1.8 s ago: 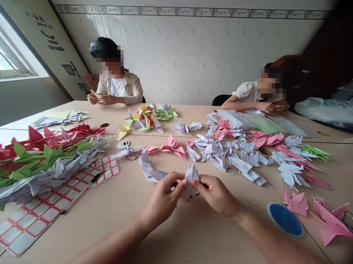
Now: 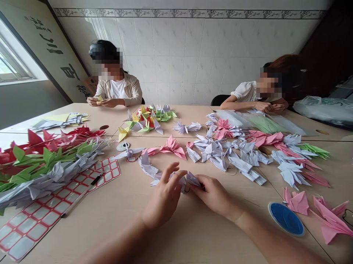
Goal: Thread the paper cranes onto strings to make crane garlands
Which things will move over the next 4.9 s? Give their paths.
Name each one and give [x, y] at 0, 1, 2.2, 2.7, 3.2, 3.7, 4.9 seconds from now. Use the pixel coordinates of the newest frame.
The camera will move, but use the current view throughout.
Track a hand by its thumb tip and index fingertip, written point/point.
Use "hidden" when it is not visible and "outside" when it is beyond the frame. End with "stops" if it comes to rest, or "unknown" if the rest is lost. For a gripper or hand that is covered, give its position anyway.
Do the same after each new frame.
string of white paper cranes: [189, 180] [191, 176] [190, 180] [190, 180] [189, 183] [188, 188] [194, 177]
left hand: [177, 184]/[188, 173] [185, 185]/[184, 174] [183, 189]/[184, 171] [191, 183]/[188, 175] [191, 184]/[187, 176] [188, 186]/[186, 171] [188, 185]/[185, 171]
right hand: [190, 185]/[187, 186] [193, 179]/[196, 182] [193, 179]/[195, 185] [193, 180]/[194, 185] [191, 183]/[194, 188] [190, 208]/[181, 174] [191, 182]/[192, 174]

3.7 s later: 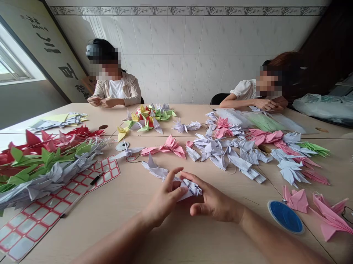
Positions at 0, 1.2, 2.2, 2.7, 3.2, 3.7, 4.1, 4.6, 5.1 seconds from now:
string of white paper cranes: [188, 187] [193, 176] [194, 177] [195, 182] [197, 179] [194, 181] stops
left hand: [188, 186]/[185, 170] [187, 185]/[185, 170] [181, 188]/[185, 182] [190, 188]/[188, 179] [173, 174]/[176, 167] [184, 191]/[191, 176] [183, 188]/[187, 181] [187, 184]/[188, 179] [181, 188]/[188, 190]
right hand: [189, 207]/[180, 173] [190, 181]/[191, 173] [194, 174]/[192, 170] [194, 186]/[186, 170] [189, 181]/[187, 175] [187, 187]/[185, 172] [188, 189]/[185, 172] [187, 189]/[184, 171] [190, 190]/[185, 172]

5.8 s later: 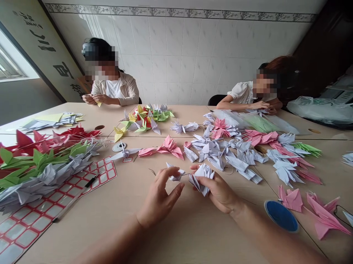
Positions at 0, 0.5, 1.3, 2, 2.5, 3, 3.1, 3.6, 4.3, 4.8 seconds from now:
string of white paper cranes: [200, 178] [200, 178] [202, 177] [203, 178] [200, 174] [194, 179] [193, 179] [187, 190] [179, 182] [181, 190]
left hand: [180, 184]/[180, 172] [178, 187]/[186, 176] [188, 214]/[193, 213] [177, 172]/[182, 173] [179, 175]/[183, 178] [176, 170]/[182, 173] [179, 173]/[184, 176] [198, 197]/[193, 176] [177, 175]/[184, 167] [190, 198]/[187, 169]
right hand: [194, 174]/[192, 168] [195, 172]/[193, 167] [195, 176]/[193, 165] [195, 177]/[193, 167] [193, 177]/[193, 172] [189, 187]/[186, 173] [187, 188]/[183, 175] [186, 204]/[180, 172] [188, 182]/[180, 177] [181, 196]/[181, 187]

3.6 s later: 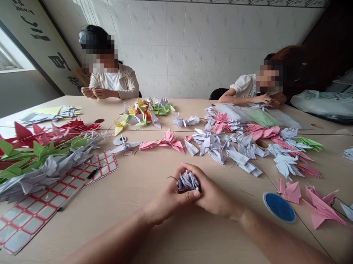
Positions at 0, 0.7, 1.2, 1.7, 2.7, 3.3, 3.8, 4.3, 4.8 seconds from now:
string of white paper cranes: [188, 182] [179, 174] [182, 182] [188, 171] [181, 169] [179, 167] [178, 170] [176, 173] [176, 175]
left hand: [199, 188]/[194, 168] [177, 167]/[184, 160] [191, 189]/[187, 161] [191, 175]/[190, 176] [175, 163]/[185, 162] [172, 159]/[183, 161] [174, 160]/[182, 164] [169, 160]/[180, 168] [169, 159]/[180, 169]
right hand: [186, 195]/[181, 165] [189, 173]/[181, 169] [181, 188]/[181, 179] [187, 176]/[185, 176] [190, 169]/[189, 162] [191, 172]/[189, 172] [188, 182]/[189, 181] [187, 187]/[188, 188] [186, 190]/[182, 189]

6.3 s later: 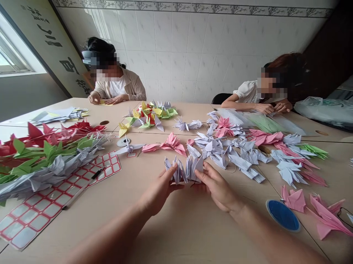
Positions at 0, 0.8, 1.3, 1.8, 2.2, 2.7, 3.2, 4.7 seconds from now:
string of white paper cranes: [185, 169] [185, 182] [183, 182] [181, 177] [181, 182] [182, 178] [179, 177] [173, 183]
left hand: [178, 163]/[186, 169] [179, 191]/[183, 178] [164, 181]/[166, 172] [163, 186]/[172, 183] [157, 180]/[167, 175] [161, 182]/[168, 180] [160, 180]/[167, 177] [167, 192]/[169, 186]
right hand: [195, 169]/[190, 162] [197, 173]/[194, 171] [205, 173]/[196, 169] [199, 181]/[191, 174] [198, 182]/[193, 181] [200, 181]/[197, 182] [190, 191]/[185, 177] [186, 209]/[180, 191]

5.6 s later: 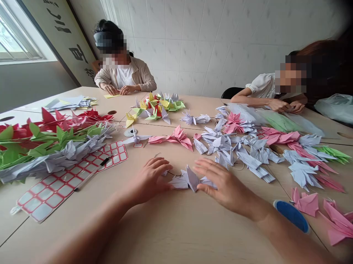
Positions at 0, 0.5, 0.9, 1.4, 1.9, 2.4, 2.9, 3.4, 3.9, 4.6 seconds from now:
string of white paper cranes: [188, 180] [186, 171] [183, 169] [181, 167] [172, 166] [184, 169] [178, 171] [180, 167] [182, 178] [186, 174]
left hand: [172, 185]/[174, 170] [174, 185]/[181, 163] [174, 174]/[181, 161] [168, 170]/[173, 159] [180, 213]/[195, 186] [182, 185]/[187, 175] [182, 171]/[181, 178] [176, 164]/[177, 165] [183, 174]/[184, 177] [184, 206]/[194, 188]
right hand: [198, 186]/[191, 169] [213, 187]/[203, 173] [207, 177]/[200, 167] [214, 167]/[210, 159] [204, 172]/[197, 164] [210, 178]/[199, 178] [209, 196]/[193, 191] [212, 192]/[196, 188] [203, 185]/[203, 162] [201, 171]/[200, 171]

